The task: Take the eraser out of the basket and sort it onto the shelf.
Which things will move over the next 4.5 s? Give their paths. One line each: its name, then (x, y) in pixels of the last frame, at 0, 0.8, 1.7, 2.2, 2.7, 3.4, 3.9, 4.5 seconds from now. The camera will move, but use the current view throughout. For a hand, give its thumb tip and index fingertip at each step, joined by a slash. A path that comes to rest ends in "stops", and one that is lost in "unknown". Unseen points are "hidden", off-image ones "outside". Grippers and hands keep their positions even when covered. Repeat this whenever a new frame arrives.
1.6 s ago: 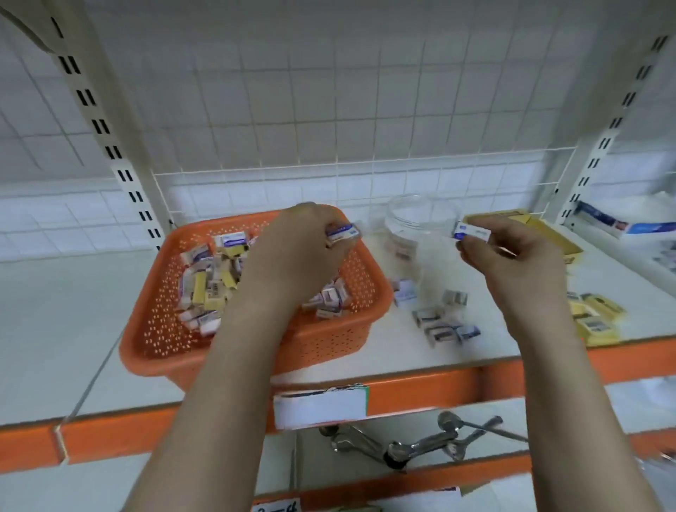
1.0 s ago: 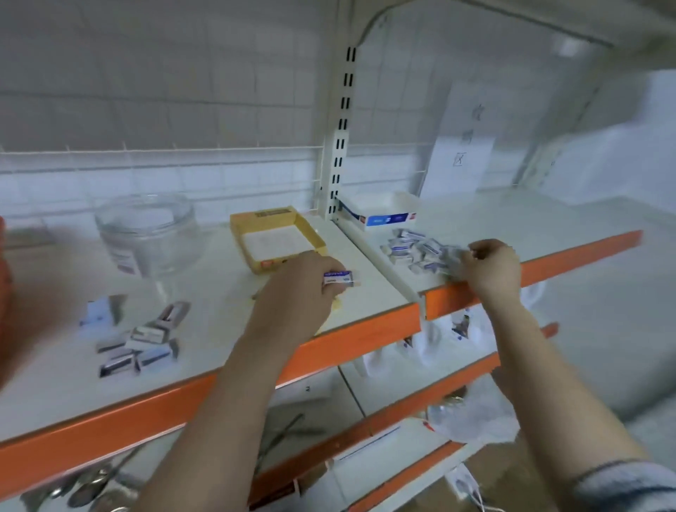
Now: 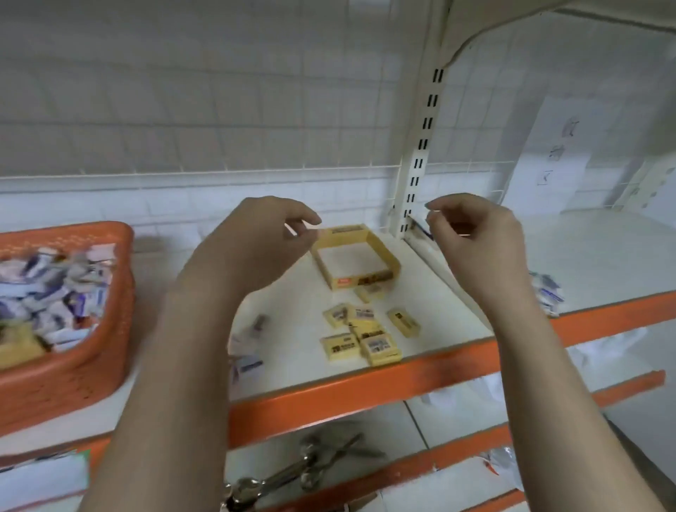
light blue pencil sharpener: hidden hidden (26, 254) (54, 261) (111, 260) (238, 304) hidden hidden
yellow 2B eraser: hidden hidden hidden hidden outside (59, 284) (288, 281) (362, 299)
left hand: (316, 227)/(324, 221) outside outside outside outside (84, 289)/(65, 262) (286, 268)/(298, 237) (327, 268)/(333, 268)
right hand: (435, 213)/(423, 206) (49, 355)/(88, 330) (28, 257)/(47, 253) (62, 265)/(70, 262) (121, 263)/(122, 250) (237, 306)/(254, 295) (434, 321)/(433, 310) (428, 326)/(420, 313)

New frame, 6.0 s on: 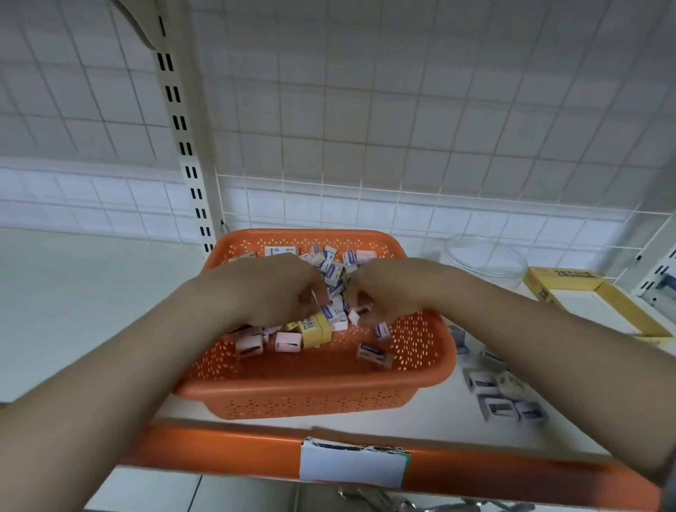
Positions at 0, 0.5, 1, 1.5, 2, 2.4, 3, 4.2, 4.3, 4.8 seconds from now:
white pencil sharpener: (359, 314) (450, 254) (521, 283) (518, 365) stops
white and blue eraser: (374, 356) (374, 356) (395, 276) (550, 309) outside hidden hidden hidden hidden hidden
white and blue eraser: hidden hidden hidden hidden hidden hidden hidden hidden (386, 275) (442, 289)
right hand: (356, 317)/(353, 306) (444, 252)/(446, 257) (510, 280)/(513, 275) (623, 378)/(613, 361) outside outside outside (370, 298)/(383, 292) (380, 276)/(399, 277) (449, 295)/(455, 302)

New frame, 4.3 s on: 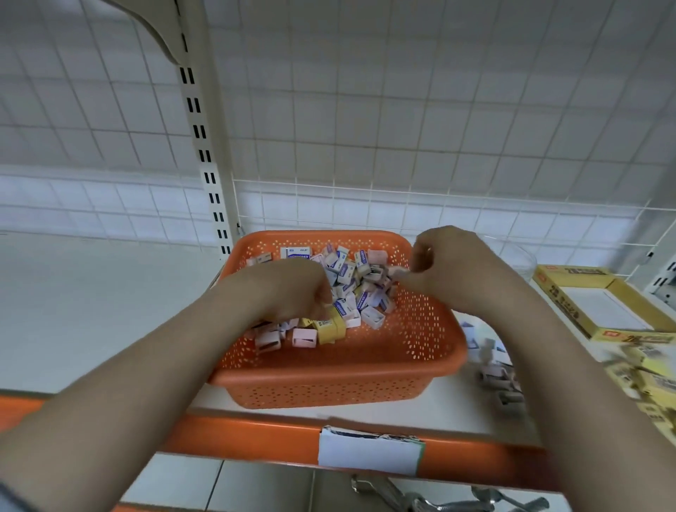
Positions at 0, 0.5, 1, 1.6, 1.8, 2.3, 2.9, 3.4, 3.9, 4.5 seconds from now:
white and blue eraser: (397, 272) (452, 285) (542, 296) (577, 356) outside outside hidden hidden hidden hidden
yellow 2B eraser: (326, 325) (334, 330) (412, 267) (535, 307) (612, 325) (650, 358) outside hidden hidden hidden
left hand: (334, 310)/(322, 309) (331, 314)/(318, 311) (406, 252)/(412, 256) (515, 289)/(533, 285) (593, 305)/(625, 311) outside outside (373, 276)/(378, 276) (276, 287)/(280, 287) (301, 253)/(300, 242)
right hand: (392, 273)/(410, 273) (459, 290)/(464, 297) (542, 299)/(559, 306) (578, 353)/(582, 357) outside outside outside (488, 253)/(479, 256) (333, 291)/(359, 285) (352, 259)/(367, 262)

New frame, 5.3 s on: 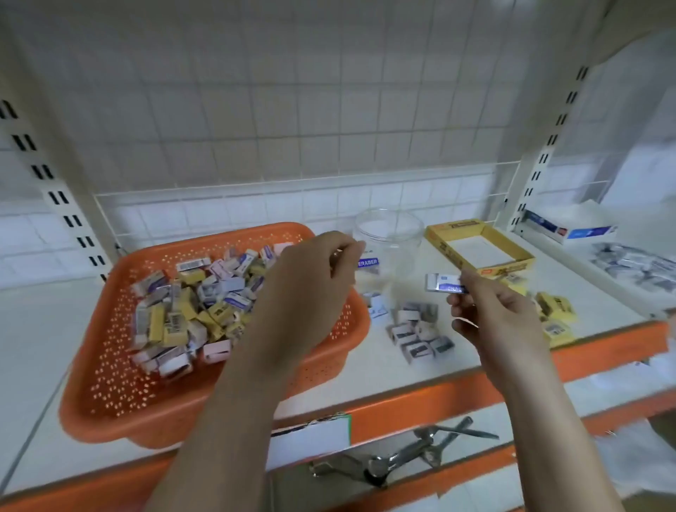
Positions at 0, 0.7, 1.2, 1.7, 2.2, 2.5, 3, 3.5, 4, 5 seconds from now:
white and blue eraser: (367, 263) (637, 272) (628, 253) hidden hidden hidden hidden hidden hidden hidden
white and blue eraser: (446, 283) outside hidden hidden hidden hidden hidden hidden hidden hidden
white and blue eraser: hidden hidden hidden hidden hidden hidden hidden (323, 251) (383, 265) hidden
white and blue eraser: hidden hidden hidden hidden hidden hidden hidden hidden (250, 228) (602, 254)
left hand: (358, 240)/(361, 262) (647, 260)/(633, 266) (651, 262)/(634, 245) (634, 254)/(616, 243) (407, 225)/(405, 209) (244, 281)/(249, 271) (183, 292)/(200, 287) (246, 274)/(237, 252) (259, 225)/(259, 210) (590, 253)/(604, 244)
right hand: (463, 268)/(451, 292) outside outside outside (490, 224)/(480, 227) (295, 252)/(294, 249) (277, 261)/(277, 254) (314, 253)/(315, 243) (377, 277)/(372, 259) (657, 303)/(653, 302)

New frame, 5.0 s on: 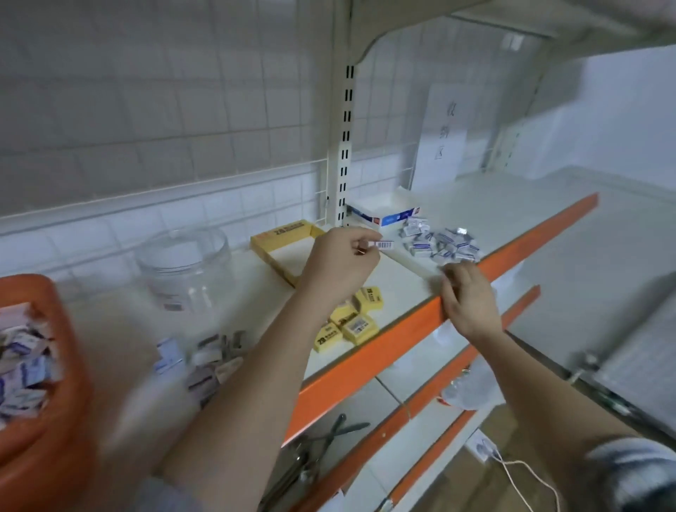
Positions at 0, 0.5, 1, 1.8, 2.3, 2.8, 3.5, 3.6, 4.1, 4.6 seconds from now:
white and blue eraser: (381, 245) (425, 230) hidden hidden hidden hidden hidden hidden hidden hidden
white and blue eraser: hidden hidden hidden hidden hidden outside (212, 302) (257, 299) (436, 277) (457, 228)
yellow 2B eraser: outside outside outside outside outside outside outside (21, 336) (332, 278) (392, 266)
left hand: (371, 246)/(382, 235) (429, 236)/(426, 224) (364, 221)/(373, 224) outside outside outside outside (8, 321)/(38, 307) (344, 276)/(337, 261) (396, 260)/(390, 252)
right hand: (441, 275)/(442, 273) (449, 278)/(440, 275) (439, 277)/(436, 265) outside (3, 328)/outside outside (225, 297)/(214, 288) (261, 303)/(257, 288) (441, 284)/(435, 271) (458, 226)/(451, 227)

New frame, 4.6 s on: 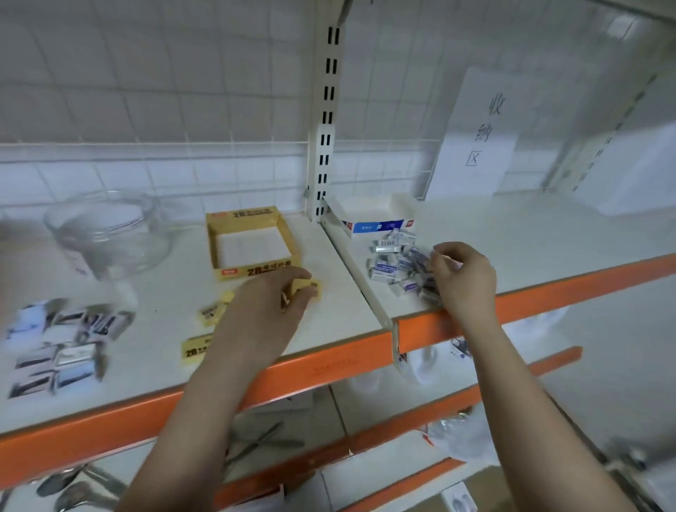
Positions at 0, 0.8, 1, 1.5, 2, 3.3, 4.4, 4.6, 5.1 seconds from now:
white and blue eraser: hidden hidden hidden hidden outside (46, 297) hidden hidden hidden
left hand: (312, 280)/(315, 268) outside outside outside outside outside (30, 356)/(52, 350) (36, 357)/(55, 354) outside
right hand: (437, 254)/(430, 254) (65, 235)/(54, 235) outside outside outside (63, 279)/(36, 290) (413, 251)/(421, 243) (389, 244)/(388, 238) (30, 177)/(14, 167)

